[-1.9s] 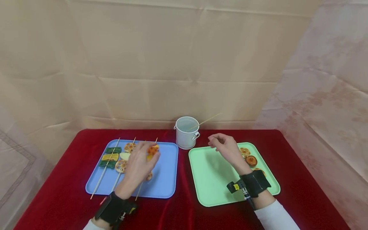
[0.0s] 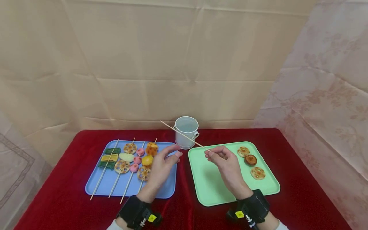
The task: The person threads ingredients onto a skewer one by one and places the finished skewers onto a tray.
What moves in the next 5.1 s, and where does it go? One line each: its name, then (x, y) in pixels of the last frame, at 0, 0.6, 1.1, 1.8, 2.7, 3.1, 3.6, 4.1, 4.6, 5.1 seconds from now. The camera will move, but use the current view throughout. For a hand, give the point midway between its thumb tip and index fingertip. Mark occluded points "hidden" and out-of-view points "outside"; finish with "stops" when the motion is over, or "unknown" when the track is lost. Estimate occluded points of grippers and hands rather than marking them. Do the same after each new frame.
wooden skewer: (185, 136) (170, 144) (168, 147) (165, 153) (163, 158) (164, 158) (164, 161) (166, 160) (167, 161) (175, 165)
lotus root slice: (243, 151) (243, 151) (243, 151) (243, 151) (242, 150) (242, 145) (231, 142) (219, 148) (208, 144) (203, 138)
left hand: (180, 149) (182, 151) (173, 152) (167, 156) (165, 160) (165, 161) (167, 162) (167, 163) (168, 165) (172, 174)
right hand: (210, 152) (192, 163) (213, 148) (241, 141) (242, 152) (242, 147) (231, 140) (219, 142) (210, 141) (205, 135)

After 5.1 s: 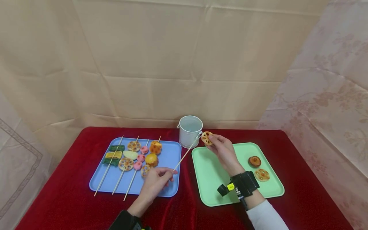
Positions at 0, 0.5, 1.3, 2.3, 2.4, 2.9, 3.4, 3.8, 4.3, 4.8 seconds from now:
lotus root slice: (207, 138) (204, 137) (200, 141) (188, 154) (187, 155) (184, 159) (181, 159) (180, 159) stops
left hand: (175, 173) (177, 175) (181, 170) (184, 166) (183, 166) (182, 167) (179, 166) stops
right hand: (209, 136) (206, 135) (202, 139) (189, 151) (188, 152) (184, 155) (203, 147) (226, 146) (247, 148) (254, 154)

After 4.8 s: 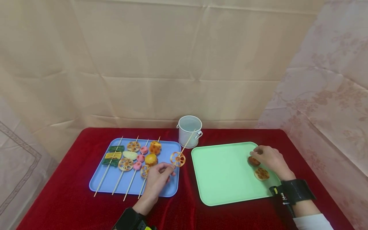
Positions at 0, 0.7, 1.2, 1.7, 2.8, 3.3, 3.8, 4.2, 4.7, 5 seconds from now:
wooden skewer: (175, 162) (174, 162) (175, 163) (176, 164) (185, 171) stops
lotus root slice: (178, 159) (176, 158) (178, 160) (179, 161) (187, 169) stops
brown mushroom cap: (254, 161) (252, 160) (240, 151) (224, 148) (211, 143) (210, 143) (210, 143) (210, 143) (208, 144) (206, 145)
left hand: (175, 167) (174, 167) (175, 167) (176, 169) (182, 176) stops
right hand: (253, 154) (252, 158) (240, 150) (224, 145) (213, 140) (213, 139) (213, 139) (214, 139) (211, 141) (210, 142)

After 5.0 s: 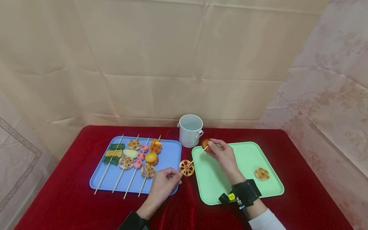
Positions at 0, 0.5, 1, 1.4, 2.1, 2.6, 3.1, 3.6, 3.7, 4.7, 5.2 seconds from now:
brown mushroom cap: (207, 144) (207, 146) (208, 148) (206, 143) (197, 149) (193, 151) (191, 154) (193, 152) (194, 152) (193, 153) (190, 153)
right hand: (210, 141) (209, 143) (210, 143) (207, 137) (198, 143) (193, 145) (191, 148) (193, 146) (194, 146) (198, 147) (221, 150)

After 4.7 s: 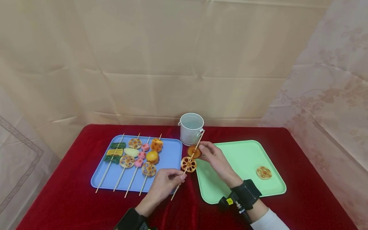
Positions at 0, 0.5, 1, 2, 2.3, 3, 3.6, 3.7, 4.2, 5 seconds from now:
lotus root slice: (264, 172) (264, 172) (264, 172) (263, 172) (263, 172) (264, 171) (260, 166) (258, 165) (243, 152) (222, 138)
right hand: (199, 145) (222, 148) (245, 153) (262, 171) (262, 171) (262, 172) (256, 166) (254, 164) (240, 151) (222, 135)

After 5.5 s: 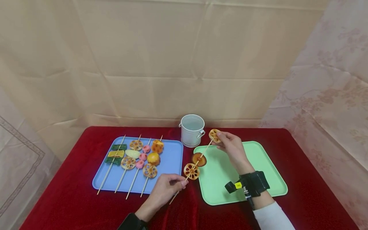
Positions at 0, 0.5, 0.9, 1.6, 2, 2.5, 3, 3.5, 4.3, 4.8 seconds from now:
wooden skewer: (191, 171) (191, 171) (191, 170) (189, 168) (184, 163) (186, 160) (187, 162) (188, 163) (187, 163) (176, 167)
lotus root slice: (191, 171) (191, 171) (191, 170) (189, 168) (185, 162) (185, 162) (186, 164) (187, 165) (186, 165) (176, 167)
brown mushroom cap: (199, 160) (199, 159) (198, 159) (196, 156) (190, 149) (190, 147) (190, 149) (191, 151) (191, 153) (179, 154)
lotus root slice: (216, 135) (213, 136) (211, 138) (201, 144) (195, 137) (194, 134) (197, 137) (199, 138) (195, 140) (183, 142)
right hand: (218, 133) (216, 133) (213, 135) (202, 141) (193, 154) (187, 159) (192, 148) (194, 150) (201, 143) (204, 144)

